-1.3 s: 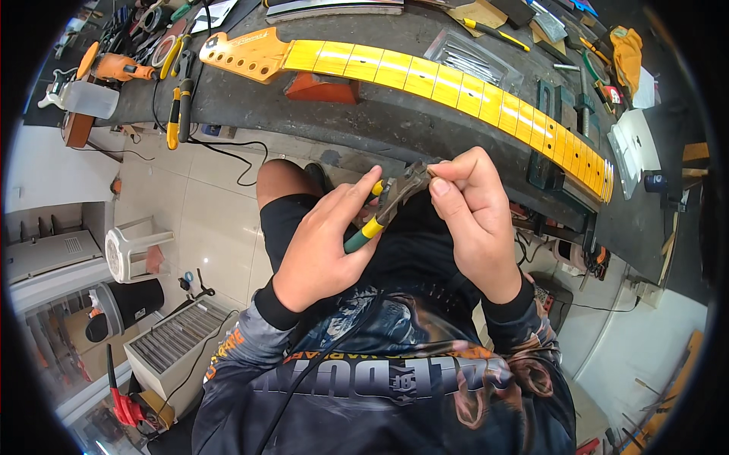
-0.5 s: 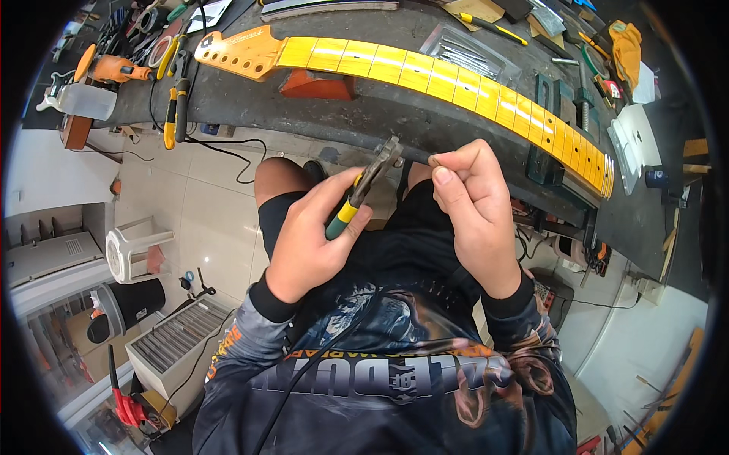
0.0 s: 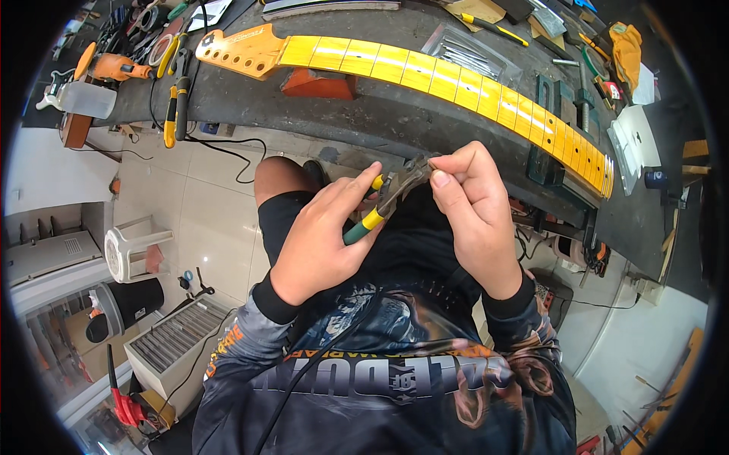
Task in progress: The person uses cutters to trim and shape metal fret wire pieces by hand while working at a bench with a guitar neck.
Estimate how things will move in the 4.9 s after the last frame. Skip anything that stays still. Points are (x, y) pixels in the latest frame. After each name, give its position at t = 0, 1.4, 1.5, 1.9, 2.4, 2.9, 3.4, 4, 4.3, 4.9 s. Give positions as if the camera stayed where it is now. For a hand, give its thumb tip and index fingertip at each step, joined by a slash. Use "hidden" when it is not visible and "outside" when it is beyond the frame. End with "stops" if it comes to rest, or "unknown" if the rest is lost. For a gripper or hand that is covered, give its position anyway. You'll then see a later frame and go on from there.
green and yellow handled fret nippers: (385, 200) (386, 201) (384, 203) (368, 195) (386, 200) (374, 199) (379, 196) (388, 201) (386, 202) (360, 193)
left hand: (375, 225)/(380, 166) (377, 220)/(384, 181) (378, 219)/(382, 185) (367, 211)/(372, 164) (377, 226)/(383, 167) (378, 217)/(376, 196) (377, 216)/(379, 172) (382, 226)/(384, 172) (382, 227)/(383, 179) (369, 206)/(363, 198)

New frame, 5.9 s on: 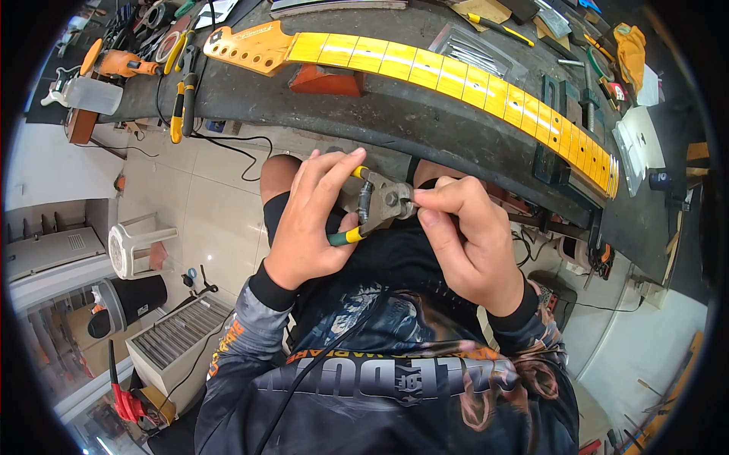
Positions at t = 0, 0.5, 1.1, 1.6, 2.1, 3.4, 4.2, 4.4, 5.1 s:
green and yellow handled fret nippers: (367, 202) (363, 212) (362, 214) (361, 218) (365, 222) (328, 198) (408, 159) (405, 148) (458, 147)
short silver fret wire: (412, 202) (405, 217) (397, 220) (395, 227) (395, 231) (413, 199) (451, 189) (458, 204) (495, 218)
left hand: (344, 225)/(361, 154) (347, 218)/(370, 166) (348, 218)/(370, 170) (352, 223)/(366, 172) (362, 230)/(368, 175) (340, 205)/(323, 151) (445, 215)/(433, 166) (457, 216)/(440, 162) (501, 227)/(488, 171)
right hand: (423, 214)/(419, 200) (410, 226)/(413, 209) (403, 234)/(406, 213) (397, 238)/(403, 215) (396, 244)/(403, 224) (419, 215)/(429, 196) (453, 195)/(448, 187) (444, 248)/(475, 167) (476, 254)/(507, 187)

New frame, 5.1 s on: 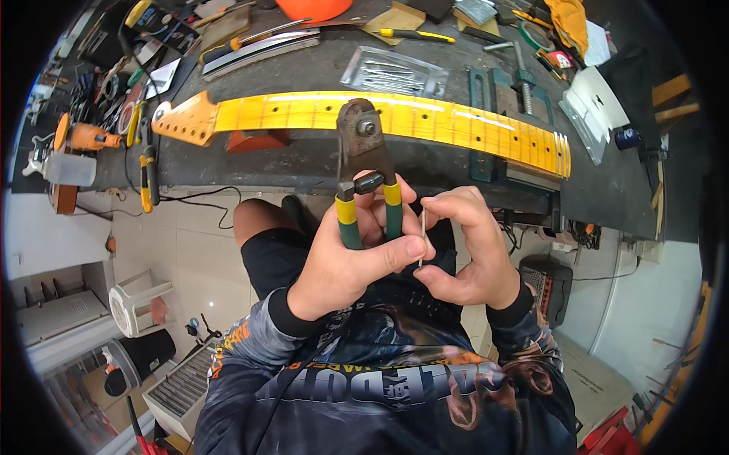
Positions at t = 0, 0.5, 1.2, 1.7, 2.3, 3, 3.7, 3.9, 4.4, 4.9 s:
green and yellow handled fret nippers: (367, 179) (454, 258) (456, 255) (454, 256) (452, 254) (449, 254) (447, 252) (447, 254) (449, 254) (434, 255)
short silver fret wire: (423, 235) (570, 154) (549, 136) (544, 134) stops
left hand: (423, 246)/(406, 191) (440, 275)/(462, 227) (434, 268)/(457, 235) (432, 266)/(451, 235) (439, 262)/(457, 231) (436, 260)/(453, 232) (436, 260)/(454, 227) (430, 261)/(451, 229) (427, 267)/(450, 233) (404, 272)/(424, 239)
right hand: (416, 271)/(423, 205) (570, 198)/(580, 141) (570, 190)/(561, 136) (565, 188)/(557, 136) (568, 189)/(557, 137) (568, 189)/(556, 136) (570, 189)/(555, 135) (569, 189)/(554, 134) (568, 183)/(557, 138) (562, 173)/(559, 152)

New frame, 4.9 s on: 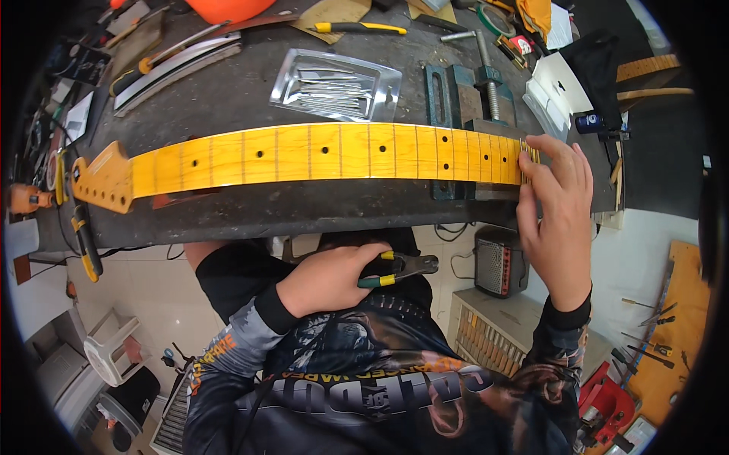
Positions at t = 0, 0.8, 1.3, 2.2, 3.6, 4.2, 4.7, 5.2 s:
green and yellow handled fret nippers: (396, 267) (245, 323) (179, 331) (230, 382) (215, 355) (231, 362) (229, 360) (224, 351)
left hand: (369, 290)/(384, 252) (278, 297)/(282, 261) (235, 319)/(211, 247) (276, 304)/(251, 250) (262, 290)/(246, 258) (270, 294)/(247, 247) (270, 286)/(257, 262) (264, 286)/(243, 249)
right hand: (533, 185)/(531, 163) (339, 80)/(341, 69) outside (295, 258)/(282, 243) (292, 252)/(283, 242) (291, 254)/(281, 244) (287, 251)/(277, 242) (288, 249)/(280, 240)

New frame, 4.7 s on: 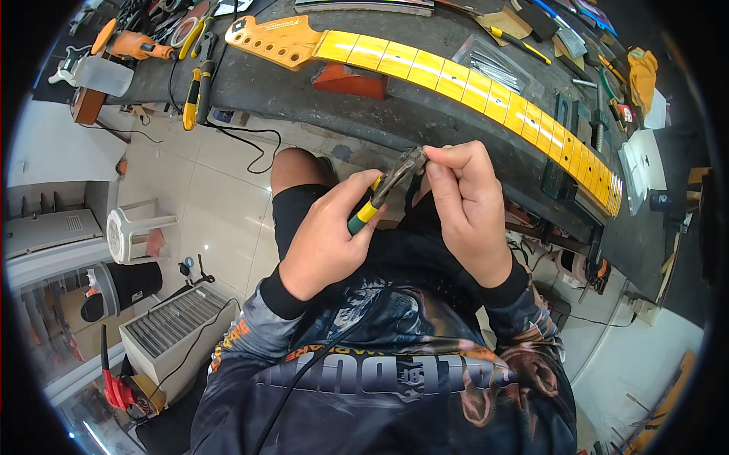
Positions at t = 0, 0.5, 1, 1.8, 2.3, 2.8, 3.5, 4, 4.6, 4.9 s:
green and yellow handled fret nippers: (379, 193) (377, 185) (379, 190) (320, 167) (321, 166) (424, 234) (402, 260) stops
yellow and black end cutters: (199, 81) (199, 81) (199, 81) (199, 81) (199, 81) (199, 81) (199, 81) (200, 78) (280, 197) (324, 197)
short silver fret wire: (426, 157) (426, 153) (425, 155) (423, 153) (422, 157) (481, 164) (478, 165) (455, 186) (400, 201) (390, 201)
left hand: (383, 200)/(381, 175) (376, 199)/(376, 158) (376, 205)/(381, 163) (339, 174)/(344, 175) (342, 176)/(346, 171) (413, 253)/(426, 208) (438, 264)/(450, 237) (208, 85)/(185, 74) (280, 206)/(278, 169) (286, 208)/(310, 149)
right hand: (430, 166)/(427, 154) (432, 164)/(426, 156) (429, 168)/(428, 158) (430, 163)/(420, 158) (431, 166)/(414, 165) (478, 172)/(476, 168) (490, 175)/(497, 173) (458, 191)/(470, 189) (411, 210)/(409, 199) (404, 214)/(402, 206)

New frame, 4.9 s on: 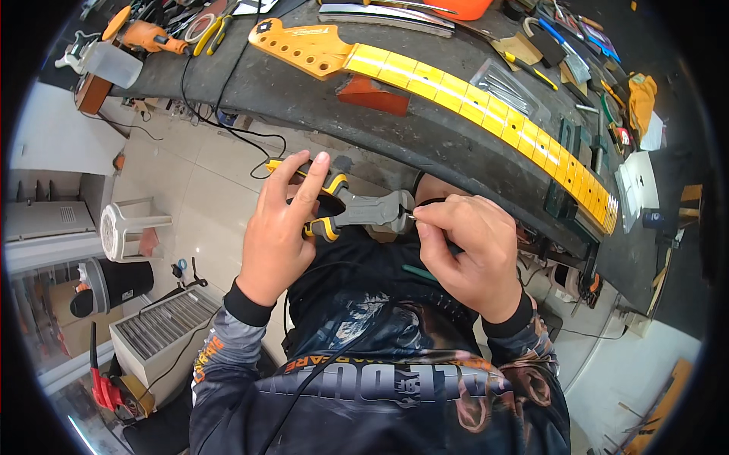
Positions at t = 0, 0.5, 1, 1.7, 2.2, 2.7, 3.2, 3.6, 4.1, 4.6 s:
yellow and black end cutters: (339, 207) (340, 207) (310, 215) (320, 225) (342, 213) (346, 209) (344, 210) (344, 209) (349, 211) (334, 233)
short silver fret wire: (411, 215) (422, 215) (410, 233) (396, 242) (403, 231) (417, 225) (414, 224) (413, 221) (415, 215) (374, 219)
left hand: (298, 216)/(331, 159) (310, 207)/(331, 152) (331, 196)/(314, 181) (339, 202)/(326, 184) (313, 208)/(338, 160) (308, 204)/(333, 151) (306, 208)/(329, 150) (310, 206)/(329, 152) (318, 213)/(333, 167) (334, 246)/(326, 226)
right hand: (423, 227)/(424, 220) (430, 226)/(434, 218) (419, 240)/(422, 233) (406, 248)/(408, 242) (412, 240)/(419, 236) (429, 234)/(429, 228) (424, 233)/(431, 229) (423, 232)/(432, 228) (423, 225)/(433, 222) (383, 218)/(389, 217)

